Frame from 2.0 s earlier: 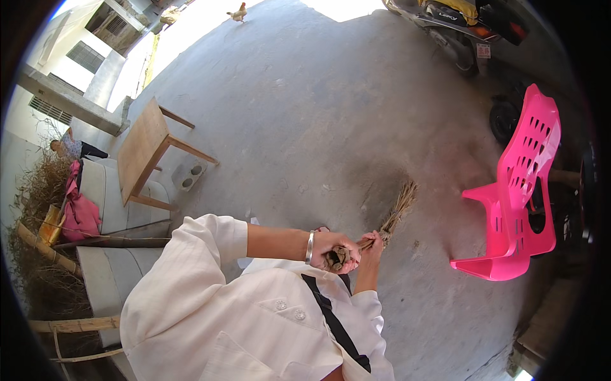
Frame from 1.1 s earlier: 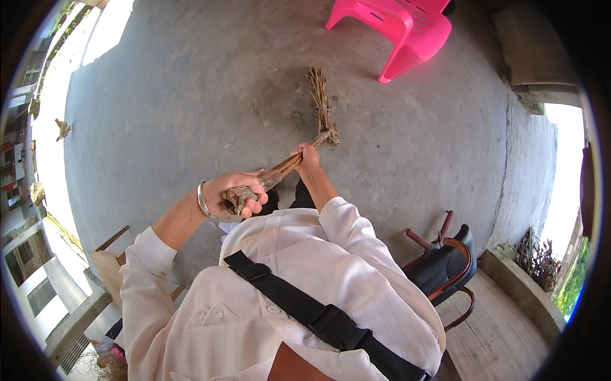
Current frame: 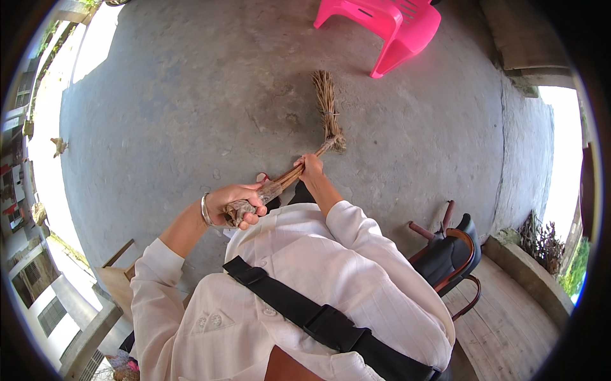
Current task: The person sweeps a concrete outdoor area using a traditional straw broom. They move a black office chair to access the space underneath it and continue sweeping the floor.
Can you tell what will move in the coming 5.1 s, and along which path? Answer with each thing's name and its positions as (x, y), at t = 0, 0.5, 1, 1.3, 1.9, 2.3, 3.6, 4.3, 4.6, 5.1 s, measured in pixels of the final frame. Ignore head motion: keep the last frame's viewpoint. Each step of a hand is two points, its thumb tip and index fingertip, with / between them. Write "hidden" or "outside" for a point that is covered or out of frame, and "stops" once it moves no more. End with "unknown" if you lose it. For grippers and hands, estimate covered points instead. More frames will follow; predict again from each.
straw broom: (321, 150) (320, 156) (328, 158) (337, 158) (347, 164) (311, 160) (304, 166) (292, 160) (310, 161) (304, 155)
left hand: (259, 202)/(271, 192) (249, 209)/(264, 197) (222, 241)/(233, 214) (251, 241)/(258, 225) (254, 235)/(267, 214) (217, 256)/(226, 230) (208, 260)/(220, 237) (175, 250)/(175, 232) (202, 222)/(201, 217) (190, 217)/(190, 214)
right hand: (304, 155)/(305, 156) (300, 160)/(302, 160) (313, 159)/(313, 161) (321, 163)/(319, 165) (331, 167)/(329, 168) (293, 170)/(293, 170) (287, 179)/(287, 179) (268, 167)/(268, 169) (293, 164)/(292, 164) (290, 159)/(291, 158)

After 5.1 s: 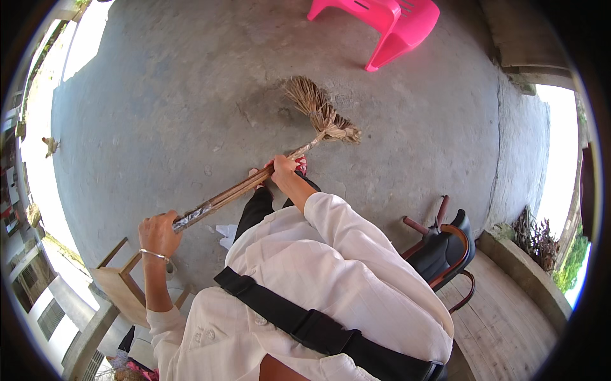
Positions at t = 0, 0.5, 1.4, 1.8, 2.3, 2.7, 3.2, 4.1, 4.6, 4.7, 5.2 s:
straw broom: (296, 154) (295, 132) (291, 86) (306, 92) (315, 111) (330, 130) (297, 156) (329, 159) (364, 159) (395, 165) (471, 171)
left hand: (180, 226)/(180, 223) (171, 215)/(171, 208) (187, 128)/(192, 119) (233, 80)/(232, 88) (242, 97)/(242, 103) (235, 151)/(237, 150) (174, 209)/(179, 198) (210, 190)/(219, 185) (361, 207)/(361, 207) (411, 212)/(410, 211) (477, 195)/(480, 189)
right hand: (282, 157)/(282, 156) (276, 134)/(277, 135) (265, 83)/(269, 86) (280, 85)/(280, 84) (294, 104)/(296, 104) (310, 127)/(308, 127) (263, 160)/(263, 158) (293, 143)/(291, 142) (319, 136)/(320, 135) (351, 139)/(354, 141) (436, 148)/(437, 148)

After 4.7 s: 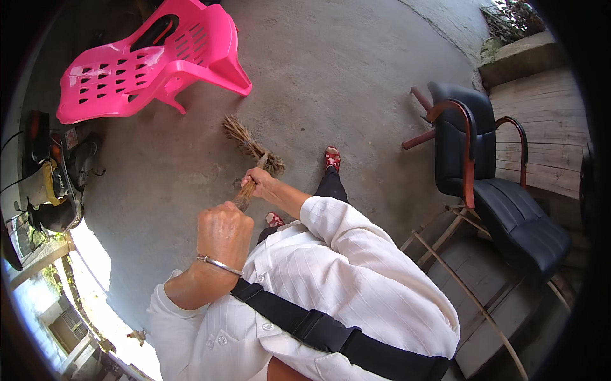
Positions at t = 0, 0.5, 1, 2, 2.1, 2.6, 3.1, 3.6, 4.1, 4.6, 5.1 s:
straw broom: (260, 167) (328, 74) (315, 63) outside outside (312, 11) outside outside outside outside outside
left hand: (231, 219)/(230, 219) (284, 115)/(281, 105) (308, 64)/(305, 60) outside outside outside outside outside outside outside outside
right hand: (245, 174)/(247, 174) (300, 96)/(300, 96) (292, 85)/(296, 84) (275, 16)/(274, 16) (280, 15)/(279, 15) (303, 26)/(302, 23) outside outside outside outside outside

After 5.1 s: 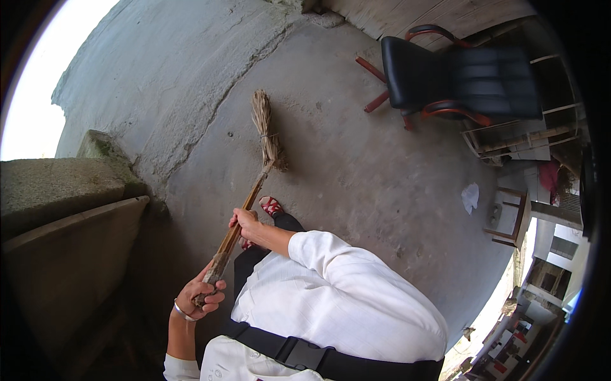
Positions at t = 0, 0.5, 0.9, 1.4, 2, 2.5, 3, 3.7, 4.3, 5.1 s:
straw broom: (254, 192) (250, 206) (174, 202) (184, 197) (175, 198) (165, 202) (167, 206) (137, 207) (174, 213) (157, 227)
left hand: (210, 291)/(219, 259) (179, 246)/(197, 237) (116, 255)/(132, 236) (136, 256)/(149, 238) (132, 265)/(144, 244) (126, 279)/(138, 253) (121, 289)/(133, 266) (104, 280)/(112, 256) (119, 274)/(133, 260) (115, 260)/(120, 263)
right hand: (233, 210)/(235, 213) (244, 208)/(243, 208) (176, 203)/(177, 204) (189, 201)/(189, 202) (183, 208)/(181, 209) (176, 209)/(173, 213) (167, 222)/(166, 224) (144, 213)/(144, 216) (176, 222)/(171, 224) (350, 146)/(374, 134)

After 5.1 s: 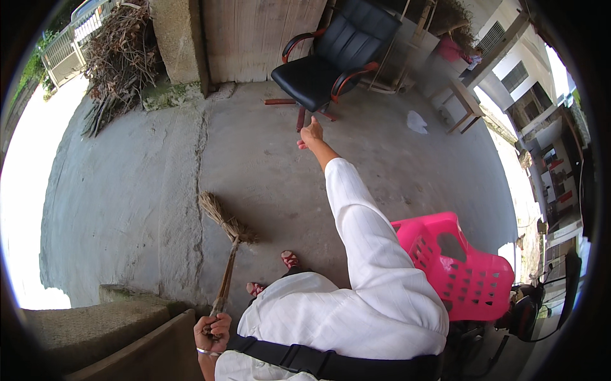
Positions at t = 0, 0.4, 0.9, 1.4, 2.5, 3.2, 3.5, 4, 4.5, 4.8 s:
straw broom: (232, 257) (247, 245) (256, 236) (264, 224) (225, 226) (140, 254) (148, 212) (211, 146) (166, 165) (155, 138)
left hand: (210, 318)/(216, 318) (223, 303)/(229, 302) (243, 285)/(247, 286) (251, 263)/(258, 267) (214, 264)/(218, 252) (134, 301)/(136, 288) (126, 273)/(131, 256) (165, 166)/(178, 161) (119, 179)/(132, 178) (111, 174)/(116, 175)
right hand: (308, 131)/(314, 117) (301, 135)/(300, 127) (237, 257)/(240, 272) (244, 247)/(247, 259) (224, 250)/(223, 252) (149, 280)/(150, 281) (151, 240)/(151, 241) (207, 168)/(206, 170) (158, 195)/(160, 197) (174, 161)/(187, 159)

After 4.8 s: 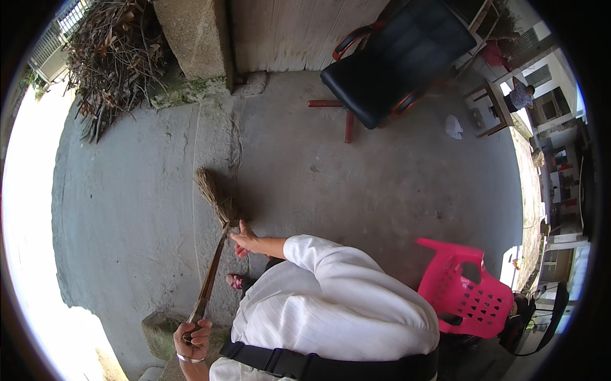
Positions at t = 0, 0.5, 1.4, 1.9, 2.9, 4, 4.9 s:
straw broom: (220, 248) (227, 248) (227, 250) (225, 245) (153, 297) (91, 254) (76, 264)
left hand: (189, 324)/(196, 325) (189, 316)/(197, 316) (201, 308)/(210, 310) (210, 333)/(211, 306) (159, 353)/(158, 334) (85, 273)/(91, 268) (69, 274)/(78, 273)
right hand: (232, 234)/(244, 221) (353, 123)/(363, 116) (300, 169)/(302, 164) (211, 268)/(212, 266) (170, 299)/(171, 299) (113, 259)/(112, 259) (93, 261)/(92, 261)

